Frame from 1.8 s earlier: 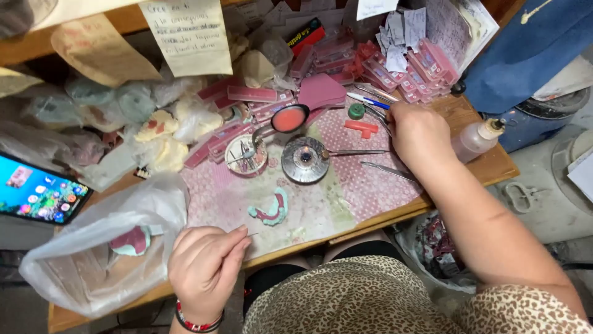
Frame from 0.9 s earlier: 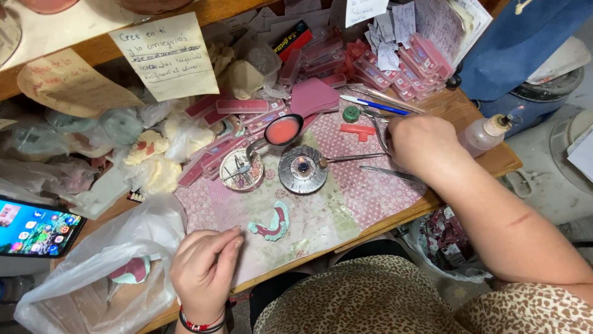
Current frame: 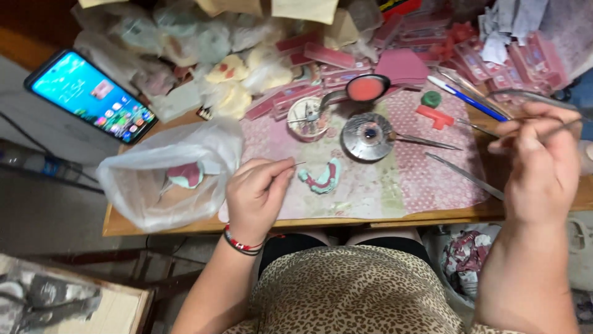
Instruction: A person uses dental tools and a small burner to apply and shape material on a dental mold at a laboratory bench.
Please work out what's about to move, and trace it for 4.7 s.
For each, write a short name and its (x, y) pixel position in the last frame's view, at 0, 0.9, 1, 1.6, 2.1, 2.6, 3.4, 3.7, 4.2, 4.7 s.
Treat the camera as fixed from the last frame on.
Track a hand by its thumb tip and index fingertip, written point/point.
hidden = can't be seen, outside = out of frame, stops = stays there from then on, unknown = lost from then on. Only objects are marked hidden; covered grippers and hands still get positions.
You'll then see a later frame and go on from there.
metal pliers: (537, 109) (416, 164) (416, 166) (370, 204) (370, 204) (380, 211) (378, 220) (376, 221) (376, 224) (380, 218)
thin metal wire: (298, 164) (356, 195) (359, 197) (352, 192) (353, 195) (366, 209) (369, 222) (368, 221) (376, 214) (381, 207)
left hand: (292, 168)/(293, 165) (336, 198)/(339, 190) (356, 207)/(352, 188) (346, 200)/(344, 200) (352, 206)/(349, 205) (362, 219)/(357, 216) (365, 230)/(363, 228) (364, 228)/(362, 227) (367, 232)/(365, 231) (369, 226)/(371, 219)
right hand: (531, 128)/(522, 136) (376, 192)/(375, 189) (374, 195)/(373, 191) (354, 214)/(345, 209) (362, 215)/(346, 211) (370, 213)/(357, 214) (370, 216)/(359, 217) (368, 219)/(354, 214) (369, 221)/(358, 220) (372, 216)/(363, 211)

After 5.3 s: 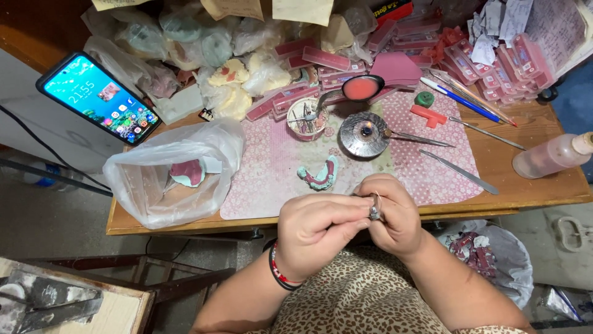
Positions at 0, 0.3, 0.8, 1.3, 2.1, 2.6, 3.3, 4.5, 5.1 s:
teal dental mold with pink wax: (320, 176) (320, 176) (320, 176) (320, 176) (320, 176) (320, 176) (329, 173) (335, 171) (334, 169)
metal pliers: (375, 212) (377, 212) (374, 219) (450, 145) (455, 132) (466, 139) stops
thin metal wire: (375, 199) (375, 200) (374, 207) (334, 194) (277, 175) stops
plastic alcohol torch bottle: (551, 156) (551, 156) (551, 156) (551, 156) (526, 163) (517, 165) (400, 199) (351, 212) (366, 207)
left hand: (366, 220)/(368, 214) (370, 222)/(369, 210) (367, 226)/(366, 223) (307, 194)/(307, 192) (265, 175)/(274, 169) (330, 200)/(289, 161) (330, 187)/(319, 157) (339, 183)/(324, 155) (337, 181)/(319, 156)
right hand: (367, 211)/(362, 204) (369, 216)/(364, 208) (370, 213)/(366, 217) (449, 159)/(441, 152) (468, 149)/(475, 137) (520, 159)/(521, 165) (396, 222)/(417, 181) (359, 229)/(357, 197) (369, 221)/(371, 191)

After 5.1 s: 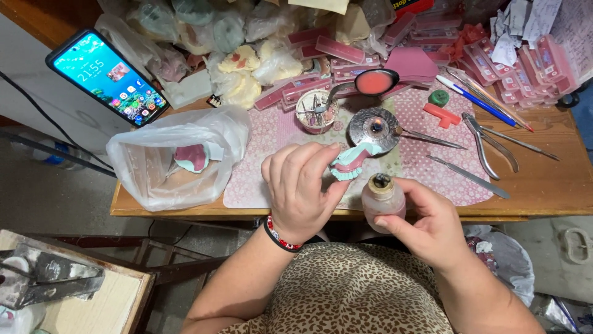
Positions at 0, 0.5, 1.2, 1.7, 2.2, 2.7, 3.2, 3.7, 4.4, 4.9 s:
teal dental mold with pink wax: (353, 161) (349, 169) (337, 180) (332, 181) stops
thin metal wire: (287, 165) (287, 165) (287, 165) (287, 165) (295, 185) (303, 206) (341, 201) (349, 181) (339, 185) (339, 185)
plastic alcohol torch bottle: (384, 202) (436, 186) (573, 155) (542, 158) (534, 156) stops
left hand: (350, 175)/(334, 148) (349, 185)/(332, 154) (344, 201)/(314, 169) (281, 176)/(274, 162) (300, 194)/(293, 182) (298, 209)/(300, 212) (332, 201)/(334, 209) (336, 201)/(308, 148) (346, 194)/(330, 167) (345, 195)/(332, 181)
right hand: (378, 218)/(382, 188) (418, 207)/(435, 173) (554, 174)/(582, 145) (544, 164)/(535, 161) (540, 196)/(529, 188) (374, 202)/(370, 199) (345, 194)/(337, 195) (353, 176)/(353, 177) (348, 184)/(351, 183) (346, 183)/(349, 185)

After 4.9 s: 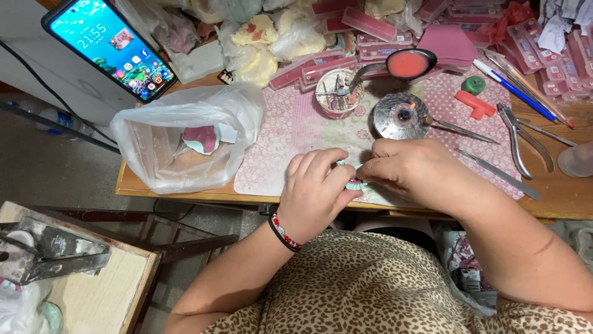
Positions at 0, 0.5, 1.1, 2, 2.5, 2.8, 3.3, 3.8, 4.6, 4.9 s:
teal dental mold with pink wax: (353, 180) (353, 181) (353, 181) (353, 177) (350, 179) (351, 176) (364, 166) (364, 166) (354, 175) (354, 176)
thin metal wire: (357, 179) hidden hidden hidden hidden hidden (366, 192) (365, 184) hidden hidden
left hand: (363, 191)/(350, 175) (364, 190)/(351, 170) (364, 190)/(349, 175) (362, 189)/(346, 177) (361, 189)/(347, 176) (364, 189)/(350, 175) (363, 188)/(359, 187) (364, 182)/(359, 184) (355, 186)/(352, 156) (356, 185)/(351, 170)

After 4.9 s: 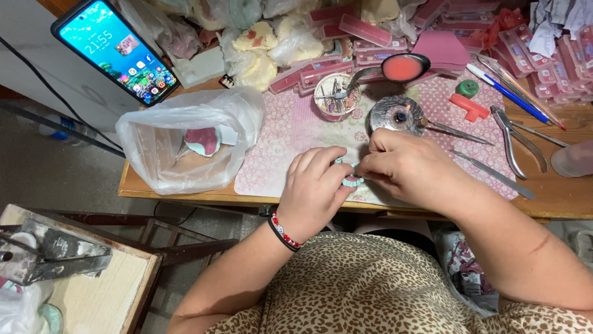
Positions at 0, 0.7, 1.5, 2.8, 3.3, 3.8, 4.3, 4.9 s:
teal dental mold with pink wax: (351, 176) (351, 176) (353, 172) (351, 171) (354, 170) (355, 171) (355, 178) (359, 193)
left hand: (354, 186)/(349, 171) (356, 184)/(345, 176) (359, 183)/(345, 180) (358, 183)/(340, 183) (359, 185)/(344, 180) (357, 185)/(354, 153) (355, 190)/(339, 163) (364, 219)/(383, 147)
right hand: (366, 176)/(368, 175) (368, 175)/(364, 168) (375, 169)/(372, 175) (364, 178)/(375, 179) (372, 171)/(372, 171) (376, 168)/(371, 153) (371, 196)/(375, 150) (375, 204)/(387, 163)

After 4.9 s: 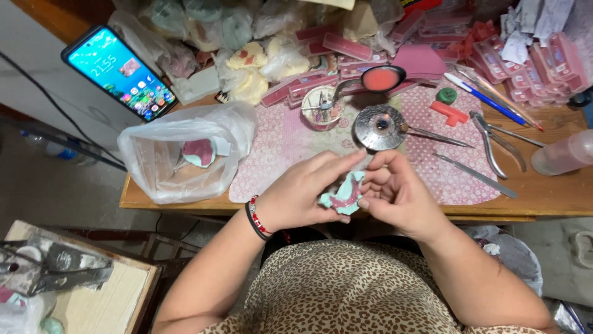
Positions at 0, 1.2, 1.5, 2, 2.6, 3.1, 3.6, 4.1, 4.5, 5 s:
teal dental mold with pink wax: (345, 194) (371, 171) (371, 168) (340, 116) stops
metal wax spatula: (438, 137) (457, 167) (466, 155) (434, 105) stops
left hand: (350, 218)/(362, 148) (374, 204)/(384, 156) (371, 201)/(382, 153) (354, 147)/(358, 80) (345, 145)/(360, 91) (342, 145)/(356, 90) (340, 139)/(348, 83) (336, 136)/(349, 85) (335, 135)/(350, 84) (332, 138)/(353, 88)
right hand: (362, 204)/(371, 166) (464, 167)/(456, 150) (471, 159)/(461, 149) (409, 104)/(402, 97) (434, 102)/(419, 100) stops

